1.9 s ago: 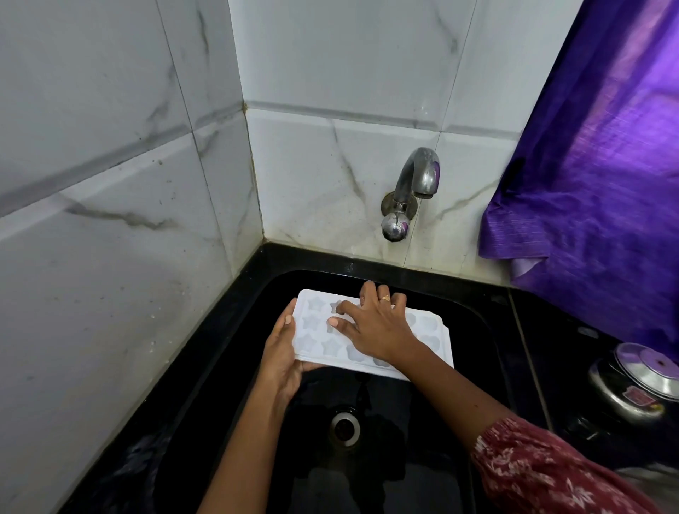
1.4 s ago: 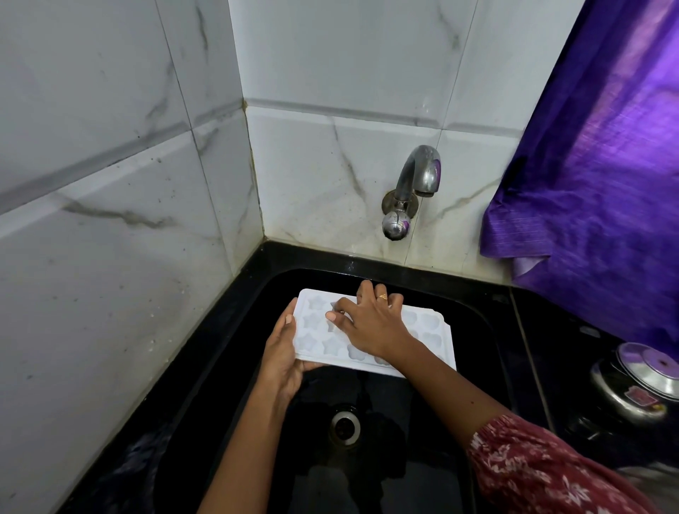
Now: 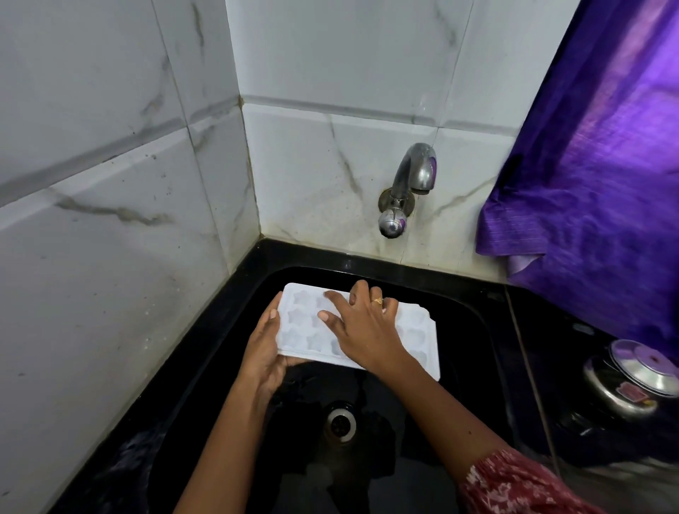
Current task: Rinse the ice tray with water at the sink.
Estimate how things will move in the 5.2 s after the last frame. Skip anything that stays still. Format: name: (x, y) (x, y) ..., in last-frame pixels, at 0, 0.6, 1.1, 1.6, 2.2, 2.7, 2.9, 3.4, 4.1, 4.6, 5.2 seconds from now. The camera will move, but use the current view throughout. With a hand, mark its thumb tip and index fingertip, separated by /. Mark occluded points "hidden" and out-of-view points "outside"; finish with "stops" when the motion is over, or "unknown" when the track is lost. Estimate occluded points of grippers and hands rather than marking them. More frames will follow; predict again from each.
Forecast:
white plastic ice tray: (358, 331) (345, 329) (342, 331) (346, 331) (346, 328) (346, 328) (347, 327) (347, 325) (351, 326) stops
right hand: (323, 309)/(329, 290) (397, 340)/(399, 326) (396, 344)/(401, 331) (400, 346)/(400, 329) (376, 343)/(380, 323) (375, 340)/(382, 326) (374, 339)/(378, 322) (368, 331)/(385, 315) (356, 336)/(362, 324) (356, 331)/(365, 320) (332, 335)/(337, 320)

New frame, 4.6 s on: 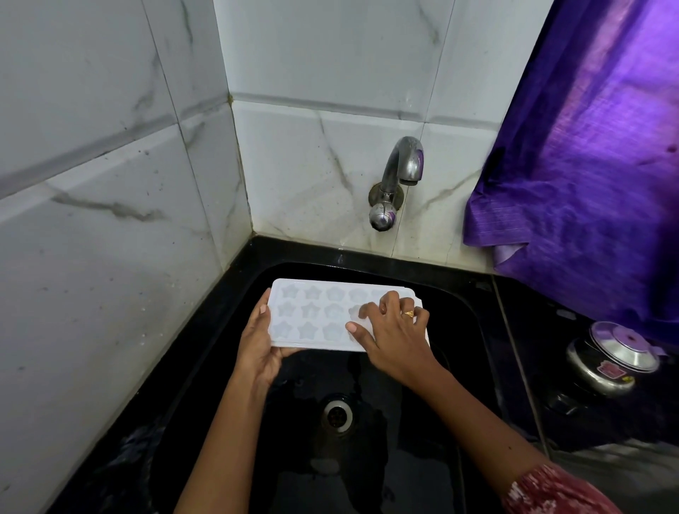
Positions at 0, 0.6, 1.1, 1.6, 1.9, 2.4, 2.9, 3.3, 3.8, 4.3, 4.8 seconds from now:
white plastic ice tray: (347, 317) (350, 318) (350, 318) (355, 318) (355, 318) (357, 318) (358, 318) (359, 317) (356, 319) (352, 323) (329, 319)
left hand: (270, 300)/(279, 288) (272, 300)/(282, 288) (272, 300)/(282, 288) (274, 301)/(284, 290) (273, 301)/(283, 288) (275, 301)/(287, 286) (277, 302)/(288, 288) (278, 302)/(288, 286) (277, 301)/(286, 286) (272, 304)/(283, 290) (255, 306)/(266, 292)
right hand: (351, 321)/(360, 310) (328, 325)/(333, 311) (330, 324)/(332, 310) (328, 313)/(330, 293) (309, 318)/(311, 306) (306, 316)/(315, 300) (310, 317)/(317, 303) (298, 311)/(296, 295) (289, 312)/(292, 300) (295, 319)/(297, 304) (392, 348)/(395, 327)

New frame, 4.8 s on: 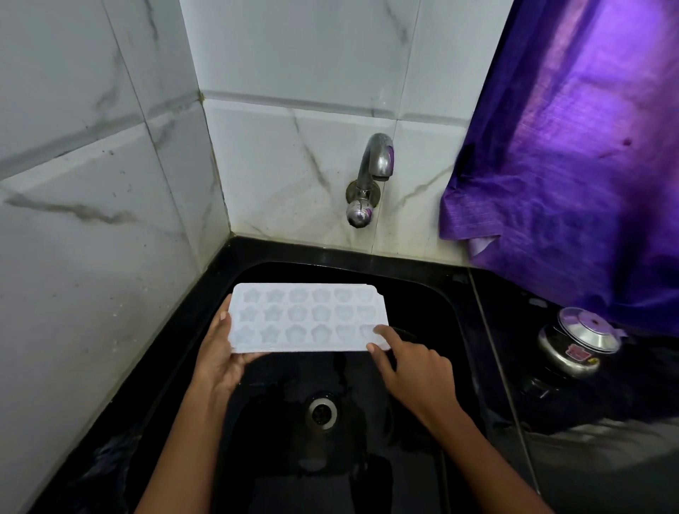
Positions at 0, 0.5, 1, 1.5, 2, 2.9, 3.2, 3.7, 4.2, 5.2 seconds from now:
white plastic ice tray: (309, 317) (314, 319) (316, 322) (316, 320) (320, 318) (320, 320) (322, 317) (323, 315) (324, 316) (332, 318)
left hand: (232, 307)/(244, 292) (238, 306)/(249, 292) (242, 306)/(254, 292) (243, 304)/(255, 292) (250, 302)/(260, 289) (251, 301)/(261, 290) (251, 298)/(264, 287) stops
right hand: (370, 342)/(373, 322) (366, 343)/(368, 330) (358, 345)/(365, 327) (354, 338)/(360, 318) (341, 343)/(347, 328) (345, 337)/(356, 327) (327, 339)/(328, 322) (321, 341)/(325, 324) (319, 342)/(325, 324) (302, 345)/(309, 325)

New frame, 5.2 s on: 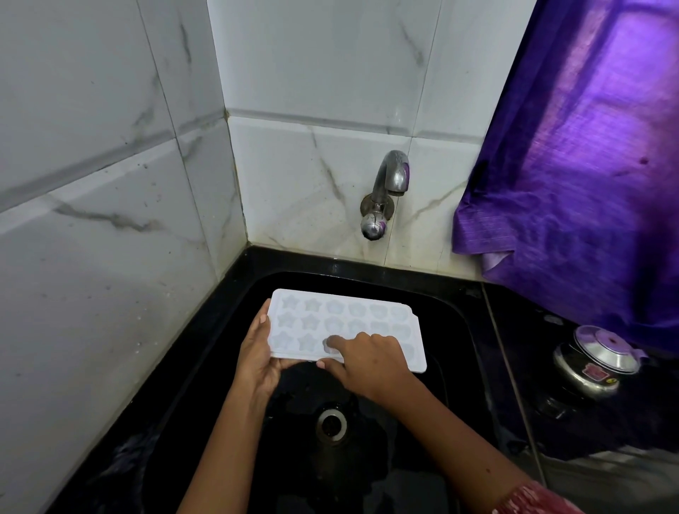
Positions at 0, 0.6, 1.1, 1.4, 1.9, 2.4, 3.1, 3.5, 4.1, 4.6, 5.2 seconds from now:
white plastic ice tray: (346, 329) (349, 326) (350, 328) (351, 327) (351, 328) (350, 329) (344, 336) (350, 344) (360, 335) (367, 327) (402, 398)
left hand: (270, 307)/(283, 296) (269, 308)/(281, 296) (269, 311)/(281, 297) (270, 310)/(282, 297) (269, 315)/(279, 302) (271, 319)/(280, 303) (268, 323)/(285, 319) (280, 334)/(292, 324) (287, 337)/(291, 333) (280, 334)/(283, 329) (312, 369)/(317, 350)
right hand: (316, 354)/(323, 334) (306, 346)/(315, 322) (299, 353)/(301, 331) (296, 352)/(302, 329) (282, 345)/(290, 325) (291, 354)/(280, 335) (351, 324)/(348, 296) (415, 337)/(409, 328) (426, 352)/(427, 347) (454, 347)/(439, 337) (479, 401)/(487, 386)

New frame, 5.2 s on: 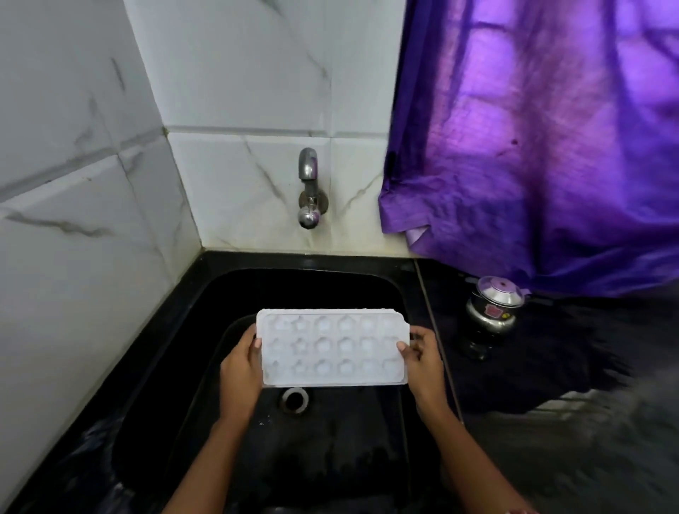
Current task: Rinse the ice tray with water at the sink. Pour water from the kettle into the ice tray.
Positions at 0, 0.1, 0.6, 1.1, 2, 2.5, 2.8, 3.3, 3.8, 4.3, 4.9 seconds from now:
white plastic ice tray: (333, 348) (350, 355) (481, 384) (526, 385) stops
small steel kettle with purple lid and handle: (495, 304) (495, 304) (495, 304) (495, 304) (495, 304) (495, 304) (491, 301) (502, 297) (585, 329) (631, 354) (630, 362)
left hand: (257, 338)/(262, 322) (271, 343)/(278, 323) (396, 361)/(399, 347) (440, 363)/(437, 360) (485, 322)/(455, 301) (507, 320)/(455, 294) (509, 316)/(472, 291) (506, 306)/(481, 286) (584, 336)/(557, 308) (553, 412)/(482, 328) (540, 431)/(451, 340)
right hand: (400, 344)/(404, 331) (417, 349)/(418, 338) (554, 379)/(547, 367) (590, 383)/(574, 370) (574, 339)/(560, 328) (535, 298)/(530, 286) (525, 296)/(517, 287) (534, 289)/(537, 283) (629, 307)/(626, 323) (659, 322)/(678, 339) (647, 329)/(669, 346)

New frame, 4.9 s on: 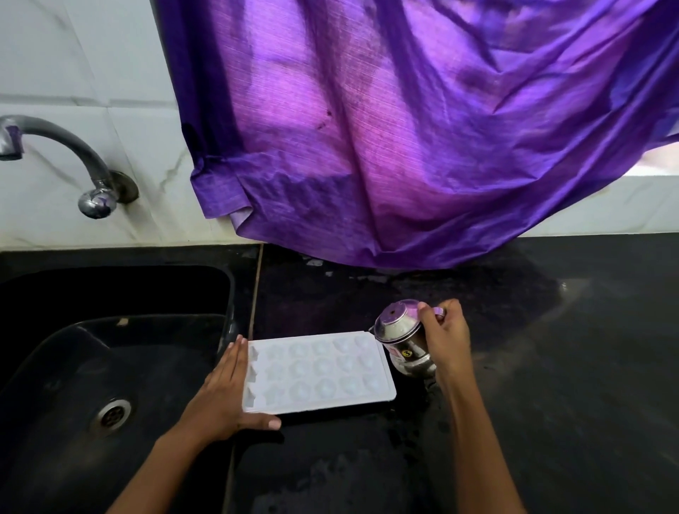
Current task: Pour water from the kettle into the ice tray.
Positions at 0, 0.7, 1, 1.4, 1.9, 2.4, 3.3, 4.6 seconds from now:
small steel kettle with purple lid and handle: (406, 337) (406, 337) (404, 339) (386, 337) (385, 338) (384, 338) (363, 339) (343, 337)
left hand: (283, 426)/(241, 333) (282, 421)/(245, 336) (282, 419)/(245, 336) (281, 413)/(245, 336) stops
right hand: (421, 302)/(432, 318) (418, 301)/(427, 317) (421, 305)/(431, 318) (400, 300)/(412, 314) (396, 298)/(405, 313) (395, 299)/(403, 313) (372, 298)/(383, 312) (350, 296)/(363, 311)

